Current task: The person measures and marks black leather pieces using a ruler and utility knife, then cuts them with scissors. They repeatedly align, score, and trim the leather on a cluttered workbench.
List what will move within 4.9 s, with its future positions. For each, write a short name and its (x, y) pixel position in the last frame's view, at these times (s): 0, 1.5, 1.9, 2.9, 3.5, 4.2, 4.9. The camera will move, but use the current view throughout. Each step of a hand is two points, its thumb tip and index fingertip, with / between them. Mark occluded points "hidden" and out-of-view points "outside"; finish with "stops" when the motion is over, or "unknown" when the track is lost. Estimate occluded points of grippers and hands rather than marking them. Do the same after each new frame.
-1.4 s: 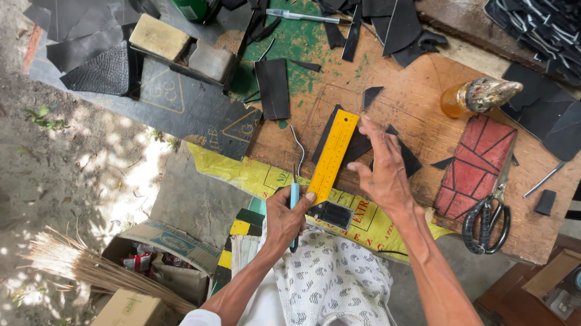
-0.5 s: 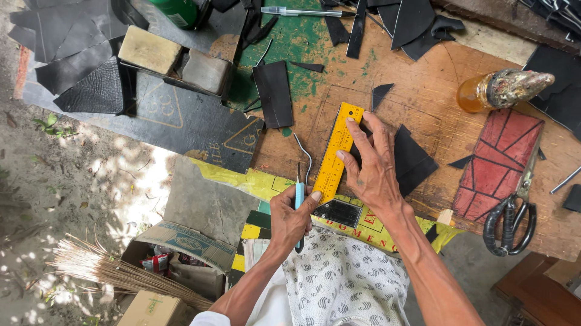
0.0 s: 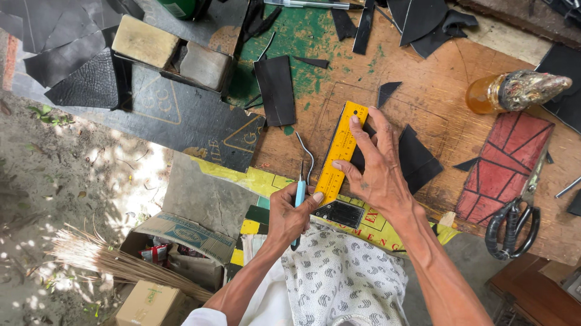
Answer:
light blue utility knife: (300, 200) (298, 199) (297, 198) (283, 165) (295, 200) (299, 198) (290, 198)
rectangular black leather scrap: (275, 91) (275, 91) (275, 91) (272, 75) stops
thin curved white-edged leather trimming: (310, 155) (310, 155) (310, 155) (286, 127) stops
left hand: (320, 194)/(317, 195) (317, 193)/(314, 193) (317, 194)/(313, 194) (304, 154)/(293, 138) (317, 197)/(310, 203) (320, 199)/(315, 200) (310, 199)/(304, 202)

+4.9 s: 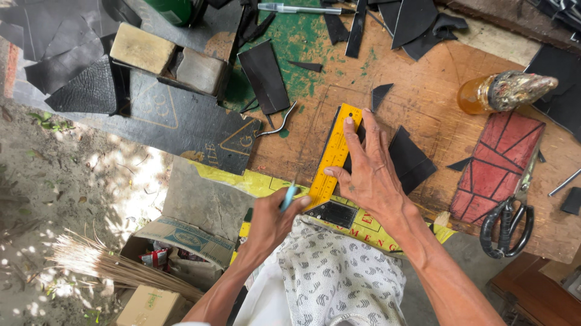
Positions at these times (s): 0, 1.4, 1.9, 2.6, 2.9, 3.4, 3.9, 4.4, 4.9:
light blue utility knife: (287, 199) (332, 129) (331, 133) (307, 195) (302, 193) (331, 129) (333, 128) (319, 165) (307, 193)
left hand: (307, 200)/(301, 202) (333, 130)/(329, 138) (331, 141)/(328, 146) (308, 201)/(305, 199) (301, 197)/(301, 196) (328, 131)/(329, 129) (333, 133)/(328, 139) (317, 172)/(317, 167) (306, 199)/(306, 190)
right hand: (330, 171)/(350, 121) (339, 171)/(346, 120) (338, 178)/(345, 121) (331, 174)/(345, 122) (331, 172)/(346, 121) (341, 174)/(345, 121) (337, 172)/(345, 120) (332, 176)/(346, 121) (330, 171)/(345, 119)

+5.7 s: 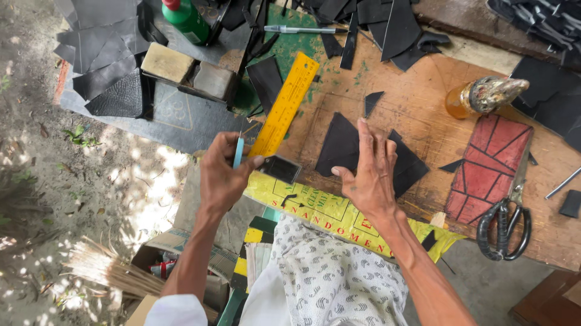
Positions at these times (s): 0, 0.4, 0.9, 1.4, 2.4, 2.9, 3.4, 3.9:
yellow try square ruler: (284, 108) (304, 93) stops
light blue utility knife: (239, 154) (270, 123) (277, 126) stops
black leather patchwork piece: (340, 148) (387, 156) (376, 152) (364, 150) (365, 165) (350, 129) (357, 134) (356, 135)
black-handled scissors: (511, 199) (511, 199) (511, 199) (515, 203) (426, 193) (387, 234) (375, 215) (375, 214)
left hand: (263, 159)/(248, 143) (282, 134)/(267, 112) (369, 170)/(367, 148) (367, 173)/(369, 147) (369, 195)/(375, 159) (363, 153)/(359, 123) (369, 159)/(365, 128) (368, 158)/(365, 127)
right hand: (343, 167)/(365, 121) (386, 173)/(388, 153) (416, 208)/(426, 190) (512, 239)/(525, 220) (386, 203)/(388, 203) (364, 258)/(368, 247) (352, 233)/(361, 237) (353, 233)/(359, 237)

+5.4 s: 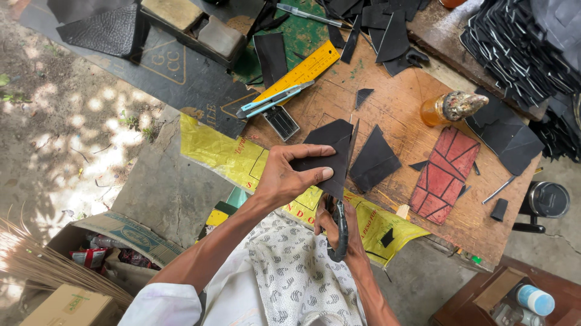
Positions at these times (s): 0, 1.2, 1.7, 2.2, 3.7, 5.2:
black leather patchwork piece: (327, 156) (359, 153) (388, 180) stops
black-handled scissors: (341, 197) (443, 192) (454, 168) stops
small triangular black leather scrap: (362, 96) (362, 96) (362, 96) (362, 95) (379, 145) (378, 149)
left hand: (330, 176)/(331, 153) (348, 161)/(347, 151) (374, 167)/(378, 161) (364, 121)/(365, 118) (368, 153)/(378, 138) (364, 159)/(378, 143)
right hand: (321, 212)/(321, 211) (425, 215)/(446, 207) (393, 172)/(392, 166) (393, 171)/(394, 162) (392, 170)/(395, 156) (389, 169)/(392, 154)

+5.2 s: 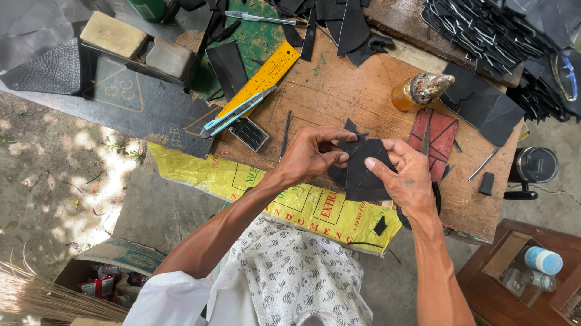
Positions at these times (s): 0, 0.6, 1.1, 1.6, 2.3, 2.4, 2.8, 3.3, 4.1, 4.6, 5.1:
black leather patchwork piece: (368, 171) (368, 171) (367, 171) (366, 171) (366, 171) (366, 171) (365, 170) (363, 171) (361, 170) (359, 172) (356, 174)
right hand: (369, 163)/(370, 147) (368, 161)/(370, 146) (369, 162)/(370, 147) (368, 162)/(370, 147) (363, 166)/(368, 146) (363, 165)/(367, 147) (363, 164)/(368, 144) (360, 165)/(365, 147) (360, 161)/(365, 145) stops

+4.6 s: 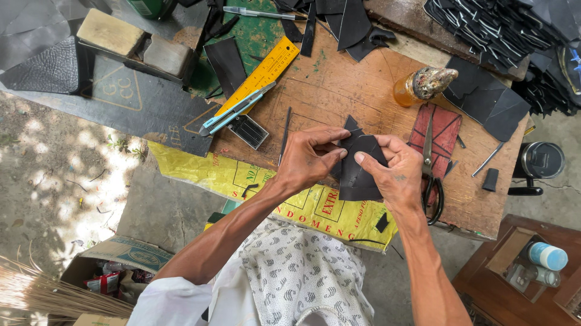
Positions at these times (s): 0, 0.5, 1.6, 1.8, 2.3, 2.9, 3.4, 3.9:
black leather patchwork piece: (360, 169) (357, 171) (351, 175) (349, 176) (341, 172) (338, 172) (332, 180) (328, 172)
left hand: (343, 153)/(349, 133) (341, 148)/(346, 137) (342, 146)/(340, 136) (341, 148)/(339, 138) (311, 127)/(326, 129) (326, 143)/(328, 153) (336, 145)/(334, 156) (321, 145)/(310, 157)
right hand: (358, 155)/(364, 139) (357, 157)/(363, 143) (355, 154)/(354, 153) (354, 156)/(353, 155) (353, 151)/(353, 146) (347, 155)/(346, 150) (340, 158)/(340, 157) (336, 149)/(337, 145)

